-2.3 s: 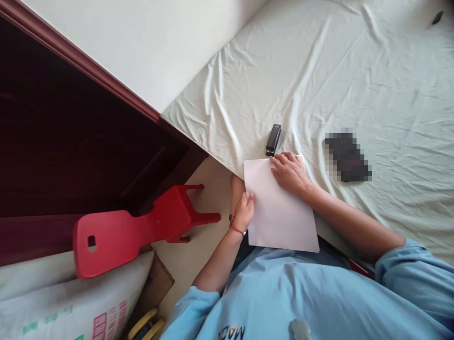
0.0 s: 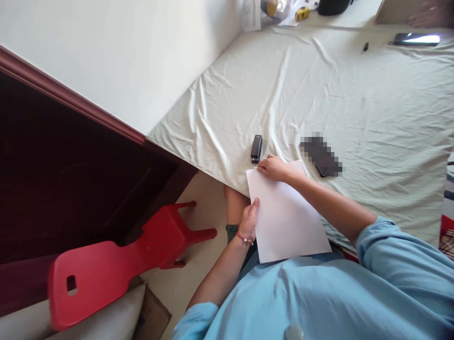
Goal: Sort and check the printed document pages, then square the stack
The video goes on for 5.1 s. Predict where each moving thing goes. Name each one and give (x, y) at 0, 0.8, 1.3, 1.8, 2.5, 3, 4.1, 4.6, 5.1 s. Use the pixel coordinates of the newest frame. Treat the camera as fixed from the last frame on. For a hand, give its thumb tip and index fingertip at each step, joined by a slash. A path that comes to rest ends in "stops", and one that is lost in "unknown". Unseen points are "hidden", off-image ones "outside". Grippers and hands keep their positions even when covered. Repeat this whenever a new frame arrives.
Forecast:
stack of white printed pages: (286, 212) (285, 196) (279, 198) (277, 196) (273, 210) (276, 209) (282, 200) (284, 195) (284, 194)
left hand: (261, 198)/(268, 204) (261, 201)/(265, 208) (253, 200)/(259, 205) (257, 202)/(261, 202) (257, 227)/(260, 221) (260, 231)/(259, 221) (271, 235)/(272, 232) (256, 256)/(259, 249) (244, 265)/(252, 252)
right hand: (259, 168)/(261, 172) (262, 154)/(262, 157) (264, 155)/(248, 153) (264, 158)/(250, 153) (288, 179)/(292, 163) (297, 181)/(288, 182) (305, 177)/(301, 182) (306, 175)/(298, 174) (306, 174)/(299, 175)

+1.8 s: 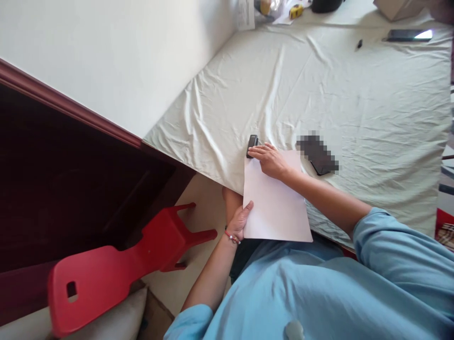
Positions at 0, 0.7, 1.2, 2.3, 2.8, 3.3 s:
stack of white printed pages: (275, 196) (272, 211) (274, 209) (280, 200) (281, 196) (282, 195)
left hand: (255, 203)/(260, 203) (256, 228)/(259, 222) (259, 232)/(258, 221) (270, 235)/(272, 232) (256, 256)/(258, 249) (244, 266)/(252, 252)
right hand: (261, 159)/(247, 154) (286, 179)/(289, 163) (294, 181)/(286, 182) (301, 177)/(298, 182) (302, 175)/(295, 174) (302, 173)/(296, 175)

